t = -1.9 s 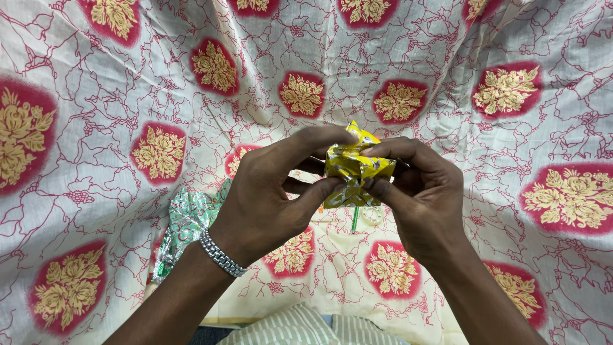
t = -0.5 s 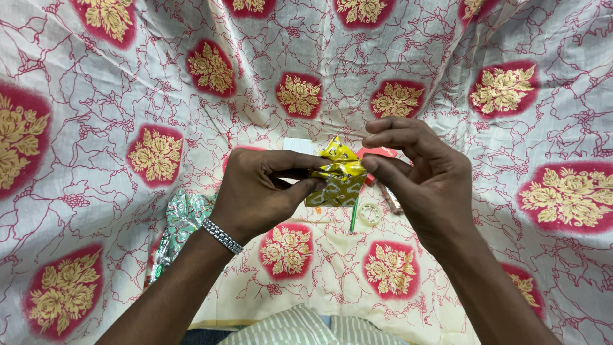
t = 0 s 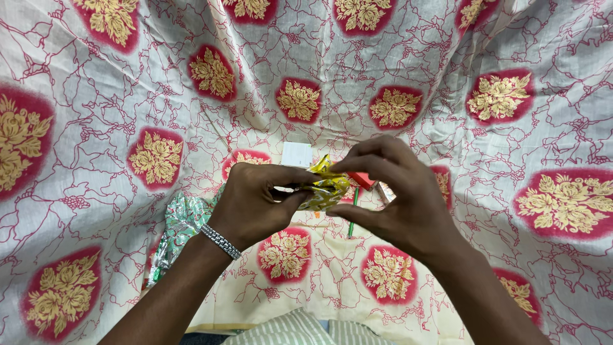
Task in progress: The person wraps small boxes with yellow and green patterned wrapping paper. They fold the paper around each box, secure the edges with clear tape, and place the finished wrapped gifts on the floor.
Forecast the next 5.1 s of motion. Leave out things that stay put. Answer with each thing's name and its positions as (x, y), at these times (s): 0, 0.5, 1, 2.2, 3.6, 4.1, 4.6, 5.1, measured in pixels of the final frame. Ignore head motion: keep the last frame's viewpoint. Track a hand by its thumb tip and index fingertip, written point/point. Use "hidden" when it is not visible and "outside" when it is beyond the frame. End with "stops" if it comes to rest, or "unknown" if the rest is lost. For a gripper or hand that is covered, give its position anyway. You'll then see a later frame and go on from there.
small box in yellow patterned wrapping paper: (324, 188) (329, 187) (323, 194) (321, 215) (321, 217) stops
left hand: (307, 193)/(316, 177) (314, 196)/(322, 180) (304, 206)/(313, 191) (312, 220)/(311, 213) (309, 211)/(309, 210) (311, 217)/(308, 211) (303, 212)/(312, 206) (303, 215)/(314, 206)
right hand: (339, 214)/(344, 173) (339, 194)/(348, 180) (339, 211)/(336, 193) (331, 220)/(330, 214) (330, 216)/(323, 206) (331, 220)/(324, 210) (330, 216)/(327, 210) (329, 221)/(325, 210)

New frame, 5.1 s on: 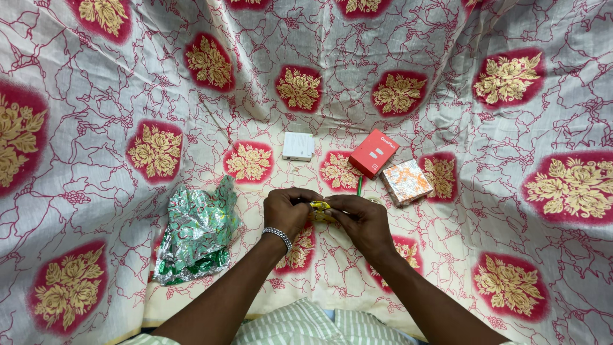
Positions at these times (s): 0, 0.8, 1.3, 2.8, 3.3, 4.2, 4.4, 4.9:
small box in yellow patterned wrapping paper: (321, 211) (323, 210) (322, 211) (335, 208) (321, 245) (337, 193) stops
roll of clear tape: hidden hidden hidden hidden (375, 211) (359, 194) (366, 196) (359, 199)
left hand: (306, 206)/(317, 198) (312, 192)/(317, 187) (308, 191)/(314, 185) (325, 195)/(325, 186) (307, 239)/(313, 230) (332, 190)/(335, 176) (334, 193)/(336, 179) (330, 196)/(333, 184)
right hand: (333, 213)/(329, 202) (331, 193)/(328, 188) (331, 190)/(325, 186) (331, 184)/(322, 178) (342, 217)/(330, 215) (367, 206)/(357, 183) (371, 201)/(365, 183) (358, 200)/(358, 192)

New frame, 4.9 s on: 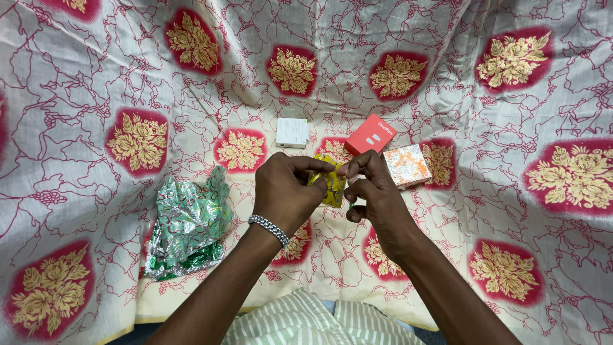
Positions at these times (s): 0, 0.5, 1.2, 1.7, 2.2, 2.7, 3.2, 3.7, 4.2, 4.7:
small box in yellow patterned wrapping paper: (329, 182) (327, 180) (322, 177) stops
roll of clear tape: (354, 183) (347, 186) (337, 177) (351, 178) (350, 179) (349, 179) (340, 178) (327, 174) (351, 172) (358, 193)
left hand: (323, 181)/(326, 168) (326, 183)/(325, 166) (323, 183)/(325, 161) (324, 177)/(326, 155) (323, 179)/(326, 156) (327, 182)/(327, 160) (328, 188)/(333, 160) (329, 182)/(333, 154) (327, 179)/(332, 150) (317, 172)/(323, 148)
right hand: (353, 185)/(353, 176) (338, 188)/(344, 169) (333, 180)/(336, 163) (349, 173)/(342, 168) (343, 170)/(344, 172) (328, 181)/(331, 167) (332, 185)/(341, 167) (336, 172)/(343, 166) (354, 166)/(341, 156) (356, 164)/(360, 167)

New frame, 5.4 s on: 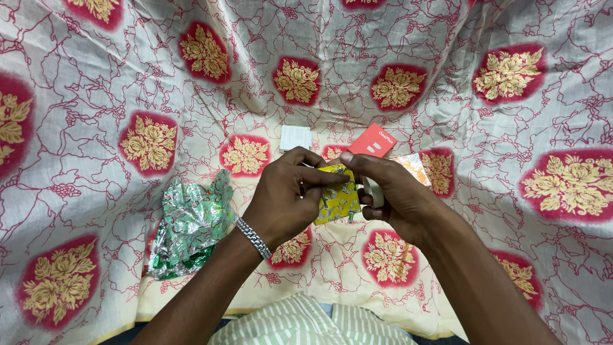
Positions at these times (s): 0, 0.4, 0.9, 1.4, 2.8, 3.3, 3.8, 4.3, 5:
small box in yellow patterned wrapping paper: (335, 196) (331, 192) (322, 189) (312, 191) (322, 209) (339, 214) (338, 211) (337, 207) (318, 183)
roll of clear tape: (374, 193) (373, 174) (369, 176) (351, 155) (327, 165) (339, 169) (331, 166) (331, 160) (359, 163)
left hand: (317, 192)/(343, 178) (326, 183)/(318, 172) (320, 171)/(320, 180) (299, 165)/(317, 170) (328, 200)/(324, 186) (348, 203)/(339, 190) (343, 194)/(334, 191) (342, 190)/(337, 188) (320, 170)/(306, 162)
right hand: (345, 158)/(345, 174) (339, 169)/(338, 168) (338, 190)/(348, 160) (347, 170)/(350, 146) (336, 170)/(339, 166) (354, 143)/(354, 143) (344, 154)/(357, 139) (346, 168)/(342, 143) (373, 143)/(367, 149)

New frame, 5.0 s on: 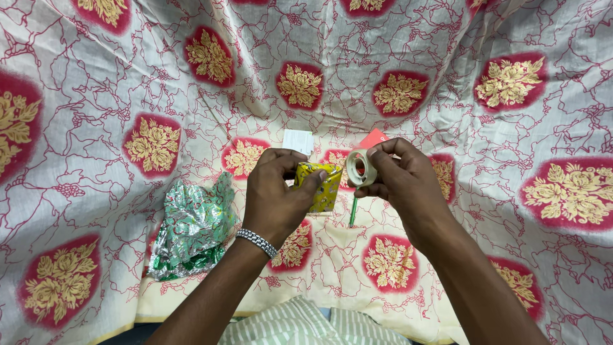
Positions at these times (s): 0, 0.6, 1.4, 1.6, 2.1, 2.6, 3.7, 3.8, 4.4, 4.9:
small box in yellow patterned wrapping paper: (319, 188) (311, 178) (312, 185) (312, 193) (311, 182) (314, 172) (328, 171) (329, 174) (310, 175) (328, 182)
roll of clear tape: (360, 169) (338, 184) (338, 185) (338, 189) (331, 172) (332, 162) (340, 152) (333, 156) (301, 166) (318, 192)
left hand: (321, 175)/(307, 167) (319, 167)/(311, 158) (318, 165)/(319, 165) (312, 158)/(320, 169) (294, 149)/(308, 154) (307, 132)/(314, 144) (313, 156)/(306, 156) (311, 172)/(304, 159) (313, 186)/(308, 188) (337, 195)/(306, 171)
right hand: (375, 149)/(368, 155) (346, 159)/(341, 154) (331, 188)/(322, 156) (327, 191)/(325, 160) (328, 184)/(330, 151) (330, 177)/(331, 137) (345, 166)/(362, 144) (346, 164)/(354, 145) (322, 185)/(333, 171) (343, 189)/(347, 161)

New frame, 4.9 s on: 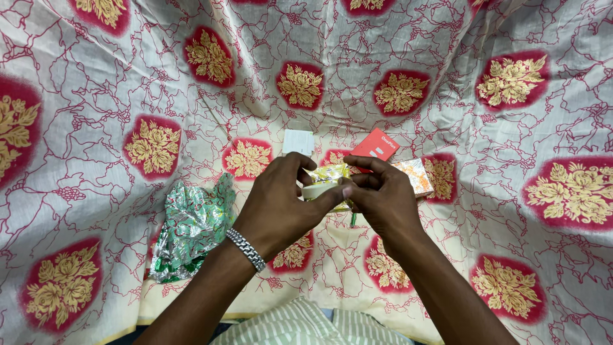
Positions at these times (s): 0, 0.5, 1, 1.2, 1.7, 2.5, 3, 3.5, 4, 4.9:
small box in yellow patterned wrapping paper: (329, 182) (331, 196) (320, 210) (320, 217) (323, 227) (327, 226) (326, 229) (324, 232) stops
roll of clear tape: (318, 192) (311, 195) (298, 201) hidden hidden hidden hidden hidden hidden hidden
green pencil: (353, 219) (353, 219) (353, 219) (353, 219) (366, 171) (394, 170) (375, 201) (371, 198) (366, 199) (366, 214)
left hand: (337, 195)/(306, 171) (326, 203)/(308, 194) (316, 207)/(307, 211) (318, 213)/(308, 217) (319, 223)/(312, 225) (325, 223)/(316, 226) (325, 223)/(313, 227) (323, 227)/(309, 230) (322, 229)/(307, 231) (317, 226)/(310, 231)
right hand: (343, 189)/(346, 161) (341, 191)/(342, 169) (329, 204)/(328, 185) (327, 210)/(327, 195) (355, 204)/(367, 203) (367, 204)/(358, 199) (339, 225)/(339, 218) (335, 227)/(337, 223) (333, 232)/(335, 227) (332, 234)/(335, 228)

